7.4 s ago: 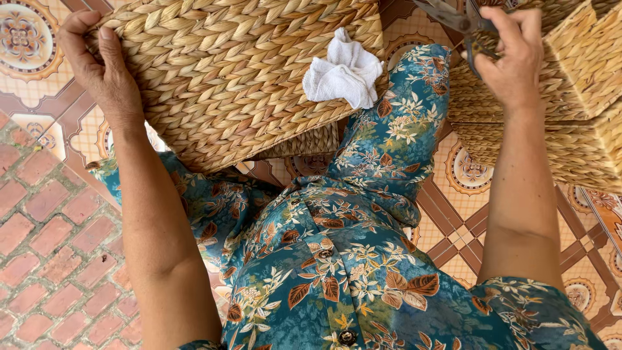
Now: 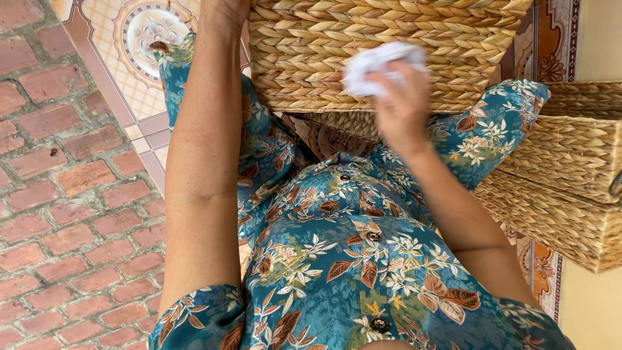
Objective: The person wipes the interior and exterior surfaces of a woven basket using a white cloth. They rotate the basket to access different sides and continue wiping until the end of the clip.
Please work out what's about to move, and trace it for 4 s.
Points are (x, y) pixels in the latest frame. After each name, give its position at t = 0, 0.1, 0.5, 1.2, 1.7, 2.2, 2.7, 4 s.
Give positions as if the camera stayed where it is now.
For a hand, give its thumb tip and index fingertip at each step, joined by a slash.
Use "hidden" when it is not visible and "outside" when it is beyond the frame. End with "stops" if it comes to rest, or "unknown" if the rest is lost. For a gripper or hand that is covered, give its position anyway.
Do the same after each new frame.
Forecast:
woven rectangular basket: hidden hidden hidden (362, 22) (355, 16) (378, 12) (388, 6) (383, 5)
white cloth: (383, 68) (340, 79) (355, 90) (346, 28) outside outside outside outside
right hand: (373, 91)/(363, 79) (336, 97)/(324, 89) (360, 106)/(345, 100) (351, 45)/(344, 36) outside outside outside (430, 12)/outside

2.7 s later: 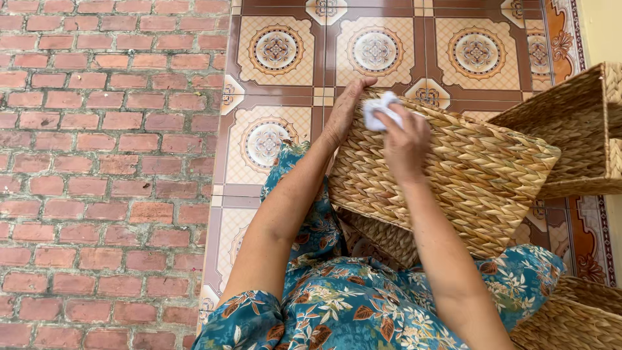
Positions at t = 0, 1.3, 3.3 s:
woven rectangular basket: (437, 175) (434, 173) (411, 179)
white cloth: (382, 112) (486, 174) (345, 198)
left hand: (359, 80)/(376, 78) (356, 86)/(372, 84) (337, 92)/(347, 89)
right hand: (394, 132)/(383, 118) (471, 189)/(465, 175) (344, 215)/(331, 210)

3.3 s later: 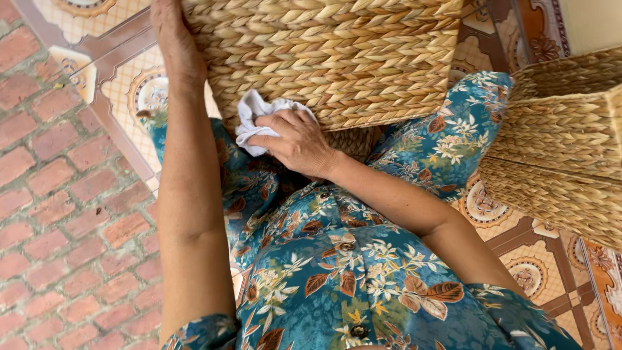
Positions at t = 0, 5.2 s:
woven rectangular basket: (326, 53) (327, 70)
white cloth: (267, 120) (475, 58)
right hand: (278, 138)/(261, 142) (485, 32)/(479, 25)

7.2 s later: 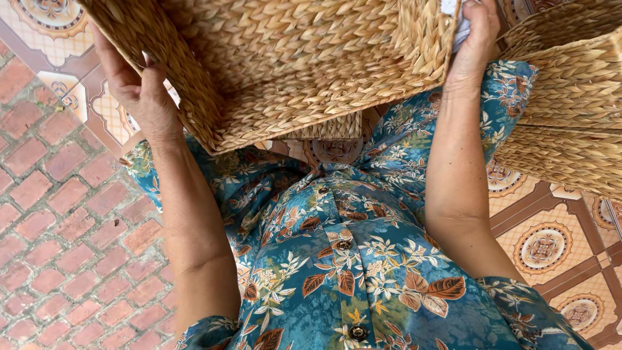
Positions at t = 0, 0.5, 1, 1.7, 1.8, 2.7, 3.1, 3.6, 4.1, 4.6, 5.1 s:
woven rectangular basket: (287, 58) (272, 81) (279, 96) (285, 94) (286, 95) (290, 93) (297, 89) (294, 93) (288, 93) (290, 90) (302, 85)
white cloth: (459, 21) (486, 37) (534, 86) (344, 64) (383, 61) (381, 65) (237, 143) (408, 89) (401, 85) (386, 79) (242, 92)
left hand: (156, 63)/(101, 22) (122, 85)/(61, 66) (132, 113)/(90, 99) (155, 124)/(97, 100) (158, 122)/(97, 99) (170, 125)/(118, 98) (168, 124)/(113, 95) (167, 125)/(112, 95) (162, 128)/(104, 100) (166, 126)/(108, 98) (171, 118)/(115, 91)
right hand: (471, 9)/(464, 3) (500, 35)/(495, 15) (590, 83)/(594, 67) (366, 89)/(342, 72) (391, 80)/(373, 61) (392, 93)/(378, 69) (249, 167)/(221, 154) (418, 114)/(400, 97) (409, 111)/(392, 91) (390, 108)/(380, 81) (265, 98)/(244, 89)

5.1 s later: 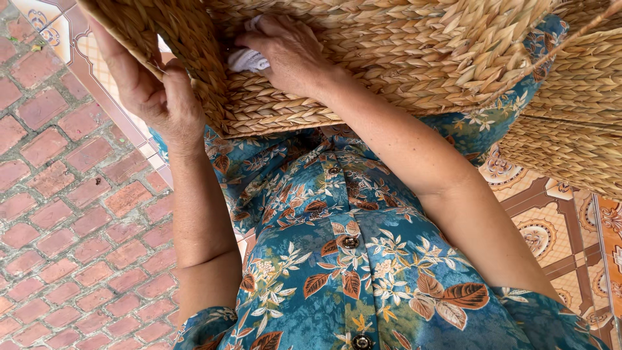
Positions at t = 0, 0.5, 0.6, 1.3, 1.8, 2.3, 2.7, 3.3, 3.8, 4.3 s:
woven rectangular basket: (326, 49) (319, 55) (319, 54) (314, 51) (315, 48) (323, 46) (321, 54) (311, 61) (301, 54) (309, 51)
white cloth: (250, 51) (412, 35) (401, 34) (430, 31) (412, 27) (249, 48) (421, 36) (361, 79) (260, 86) (350, 41)
left hand: (170, 70)/(106, 26) (175, 71)/(116, 23) (175, 72)/(114, 28) (176, 70)/(118, 26) (174, 72)/(110, 28) (175, 68)/(114, 24) (177, 64)/(129, 25) (172, 77)/(110, 34) (157, 80)/(92, 29) (167, 73)/(103, 30)
right hand: (276, 61)/(253, 48) (417, 63)/(410, 30) (382, 66)/(385, 27) (310, 53)/(314, 54) (410, 44)/(416, 10) (253, 66)/(238, 50) (427, 54)/(413, 33) (379, 106)/(359, 91) (273, 112)/(250, 106) (362, 64)/(355, 33)

